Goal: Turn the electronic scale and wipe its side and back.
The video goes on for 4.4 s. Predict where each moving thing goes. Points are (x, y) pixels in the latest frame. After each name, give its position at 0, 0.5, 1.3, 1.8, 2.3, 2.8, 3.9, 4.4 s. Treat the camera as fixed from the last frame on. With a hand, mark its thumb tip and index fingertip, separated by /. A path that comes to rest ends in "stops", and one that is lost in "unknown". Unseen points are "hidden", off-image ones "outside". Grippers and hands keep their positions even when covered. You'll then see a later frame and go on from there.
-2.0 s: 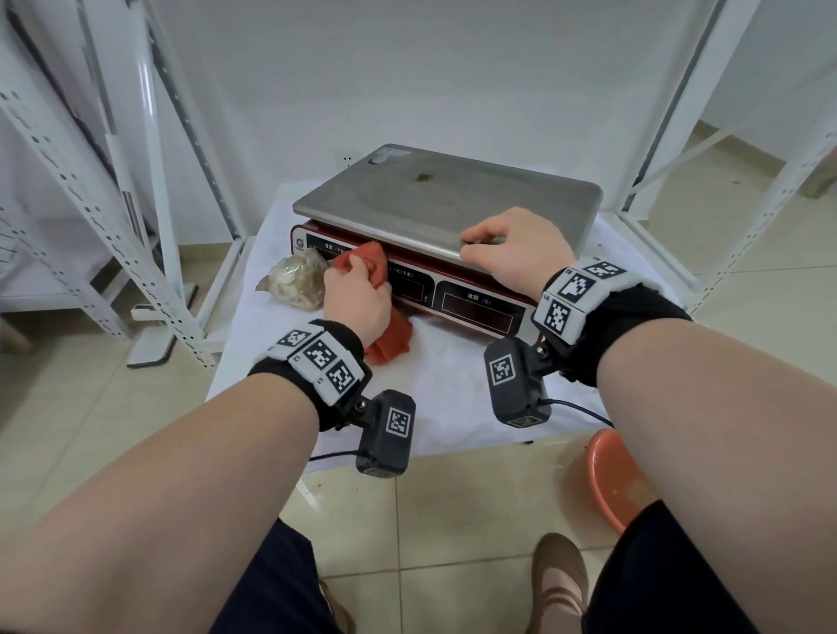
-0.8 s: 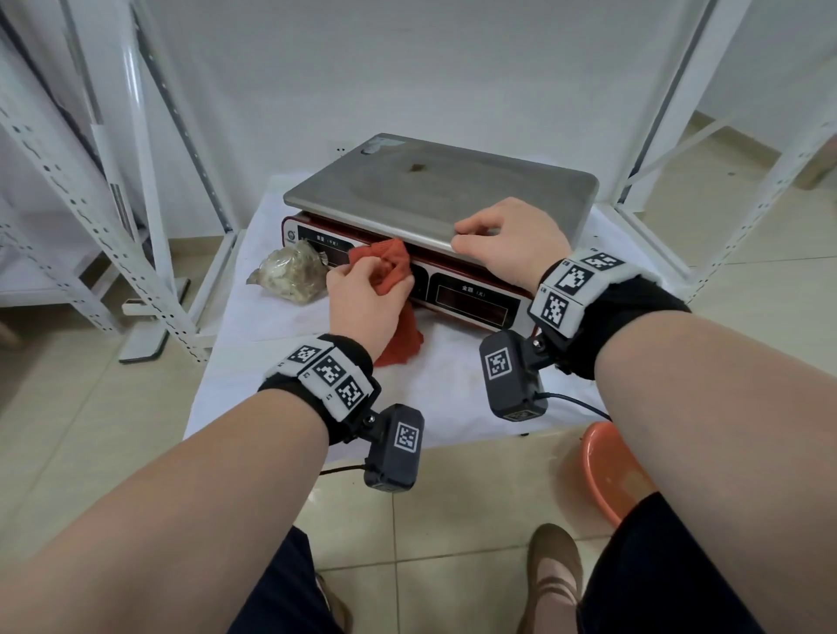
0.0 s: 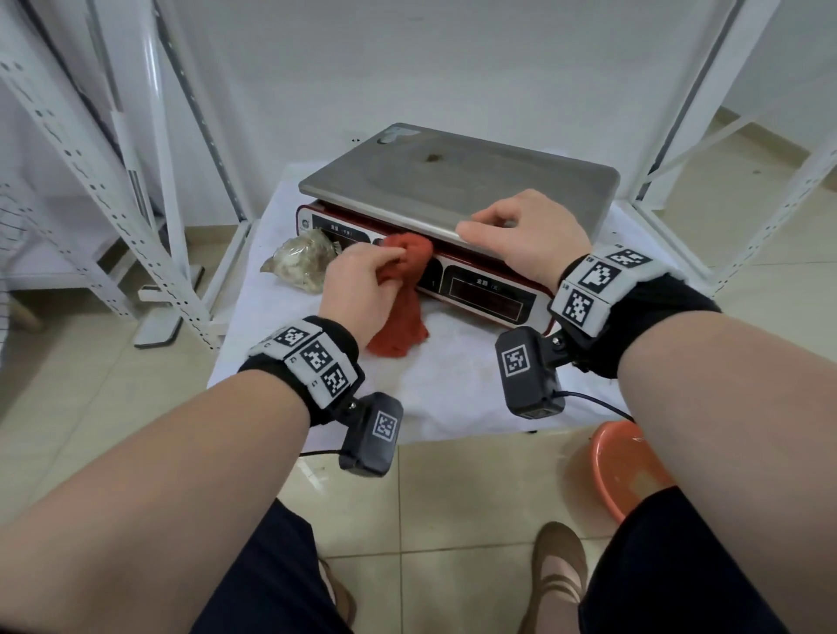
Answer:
red cleaning cloth: (404, 297) (418, 315) (491, 306) (541, 264) (507, 308) (498, 318) (469, 284) (453, 282)
left hand: (395, 276)/(406, 252) (424, 295)/(439, 273) (467, 285)/(490, 239) (444, 258)/(478, 234) (432, 261)/(474, 233) (429, 263)/(472, 236) (415, 253)/(468, 233) (398, 230)/(441, 205)
right hand: (459, 219)/(467, 225) (473, 219)/(465, 219) (491, 246)/(462, 281) (536, 266)/(538, 230) (534, 340)/(520, 331) (515, 350)/(513, 337) (496, 315)/(488, 304) (478, 323)/(470, 306)

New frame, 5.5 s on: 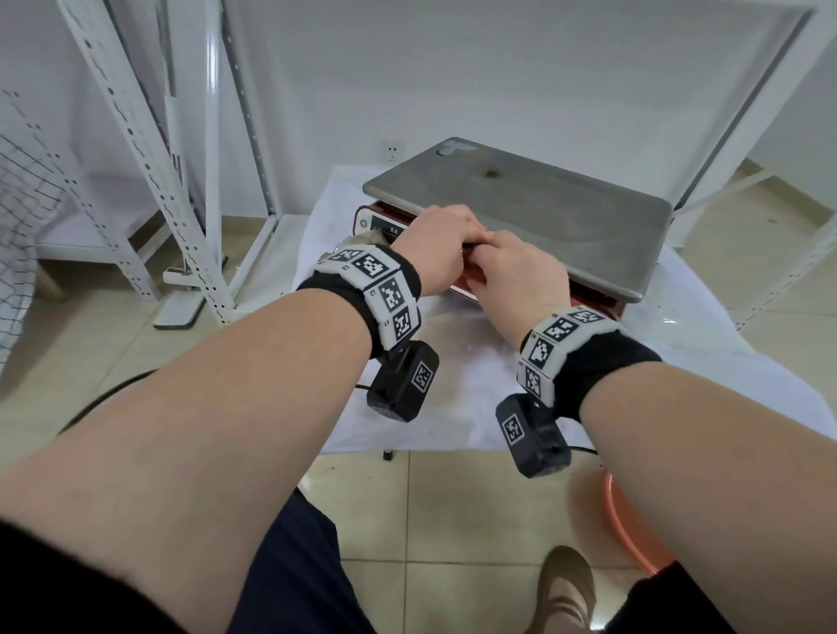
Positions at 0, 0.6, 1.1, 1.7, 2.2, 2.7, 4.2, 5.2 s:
red cleaning cloth: (468, 278) (484, 313) (560, 349) (591, 354) (564, 333) (528, 300) (517, 280) (495, 288)
left hand: (457, 246)/(495, 240) (450, 246)/(493, 232) (467, 265)/(493, 226) (494, 285)/(527, 255) (522, 301)/(543, 284) (484, 259)/(497, 244) (483, 248)/(475, 238) (479, 238)/(479, 232)
right hand: (469, 271)/(471, 265) (495, 304)/(491, 307) (564, 354)/(575, 352) (605, 348)/(593, 354) (581, 283)/(574, 262) (565, 263)/(567, 221) (560, 221)/(572, 221) (513, 255)/(530, 260)

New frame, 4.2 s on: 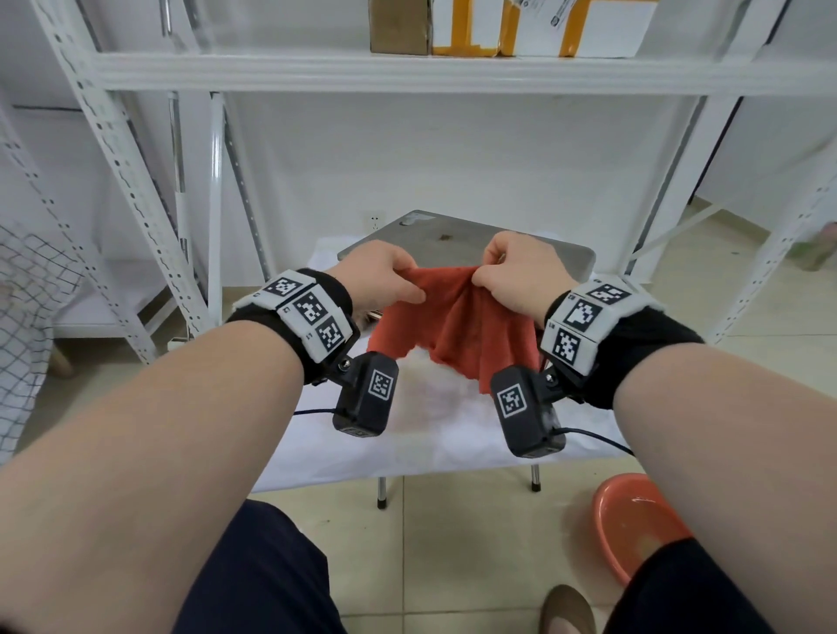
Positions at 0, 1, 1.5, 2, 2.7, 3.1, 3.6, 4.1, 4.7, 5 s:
red cleaning cloth: (454, 320) (438, 328) (420, 318) (343, 288) (361, 269) (357, 265) (374, 273) (450, 332) (499, 351) (522, 370)
left hand: (425, 297)/(419, 290) (423, 290)/(421, 285) (402, 288)/(420, 298) (334, 281)/(347, 283) (356, 302)/(358, 287) (344, 304)/(360, 287) (374, 304)/(389, 291) (432, 332)/(471, 306) (479, 347)/(520, 330) (514, 357)/(555, 348)
right hand: (480, 272)/(486, 272) (447, 301)/(460, 304) (467, 246)/(447, 267) (473, 283)/(466, 273) (467, 281)/(461, 290) (470, 299)/(473, 287) (469, 290)/(473, 284) (468, 296)/(484, 287) (575, 298)/(568, 292) (580, 301)/(558, 294)

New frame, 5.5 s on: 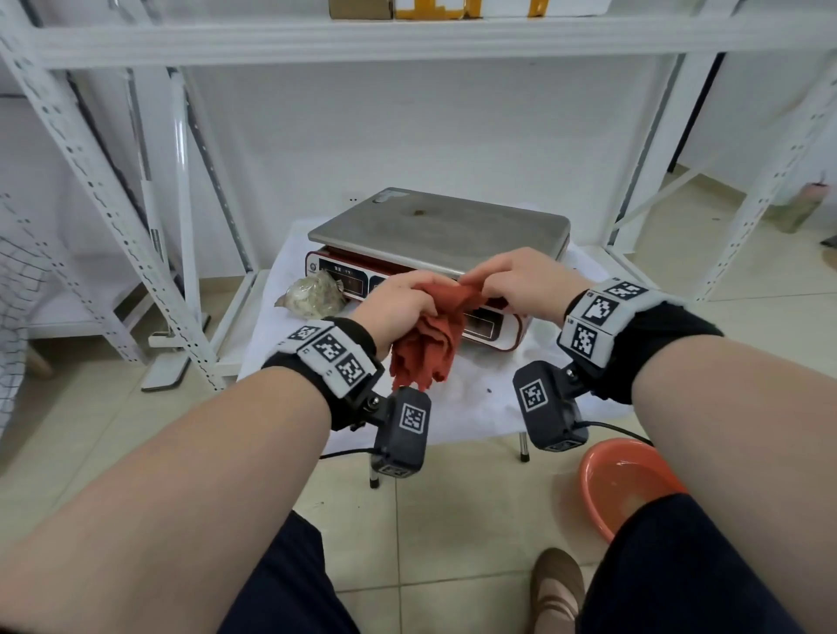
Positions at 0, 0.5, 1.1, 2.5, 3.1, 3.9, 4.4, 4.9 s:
red cleaning cloth: (432, 333) (396, 326) (352, 304) (490, 318) (479, 343) (382, 325) (387, 357) (508, 408)
left hand: (425, 316)/(459, 296) (382, 314)/(413, 293) (338, 277)/(350, 271) (486, 328)/(494, 316) (454, 316)/(470, 298) (352, 306)/(376, 295) (393, 353)/(396, 347) (514, 392)/(545, 385)
right hand: (485, 289)/(455, 282) (437, 292)/(437, 292) (503, 250)/(492, 253) (522, 275)/(505, 268) (494, 316)/(464, 296) (428, 295)/(456, 290) (474, 288)/(468, 285) (549, 299)/(538, 295)

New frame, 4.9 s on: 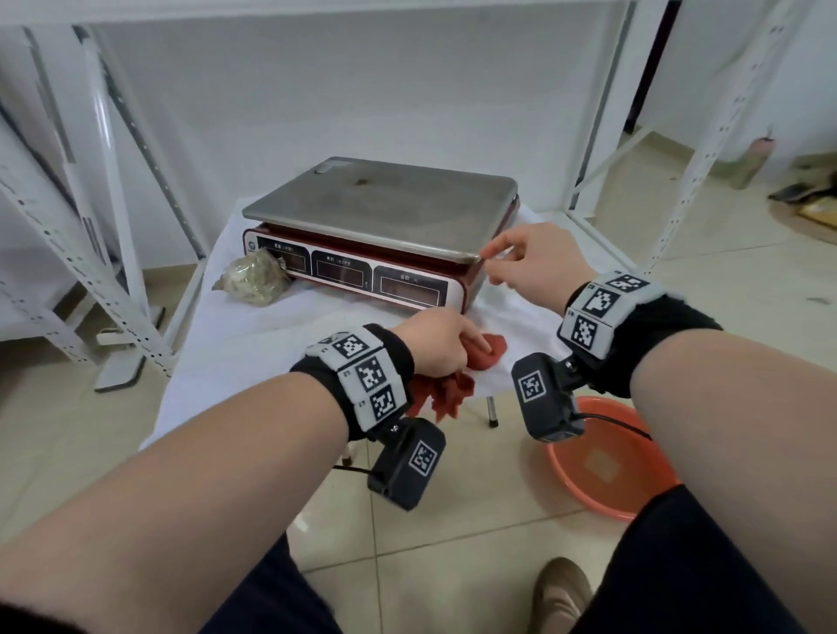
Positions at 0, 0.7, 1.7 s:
red cleaning cloth: (454, 375) (478, 365) (364, 294)
left hand: (459, 359)/(490, 350) (468, 345)/(511, 365) (338, 289)/(378, 269)
right hand: (490, 263)/(479, 259) (513, 269)/(500, 265) (437, 235)/(439, 260)

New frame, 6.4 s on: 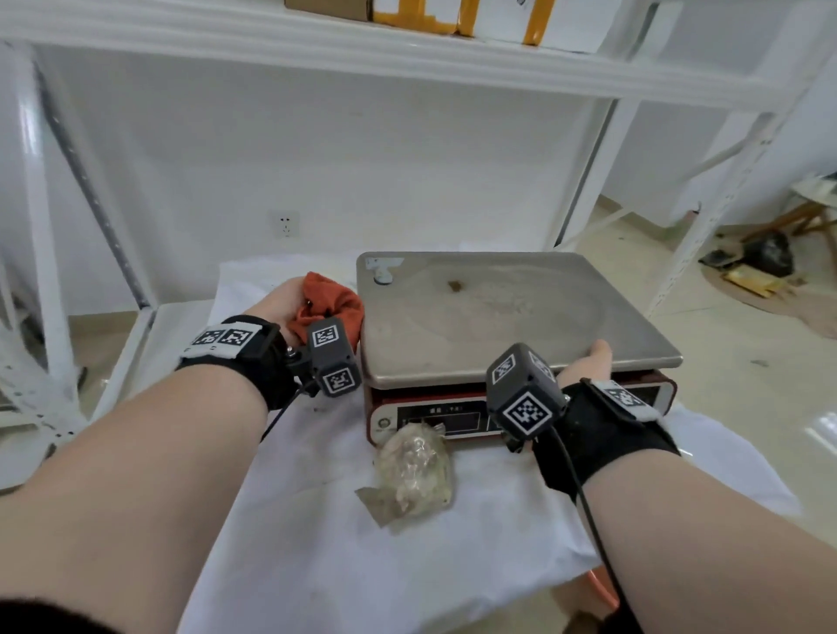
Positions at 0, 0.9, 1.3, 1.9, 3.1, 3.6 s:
red cleaning cloth: (328, 309) hidden hidden (362, 444) (347, 452) (338, 499)
electronic scale with steel pan: (504, 333) hidden hidden (460, 361) (471, 344) (482, 364)

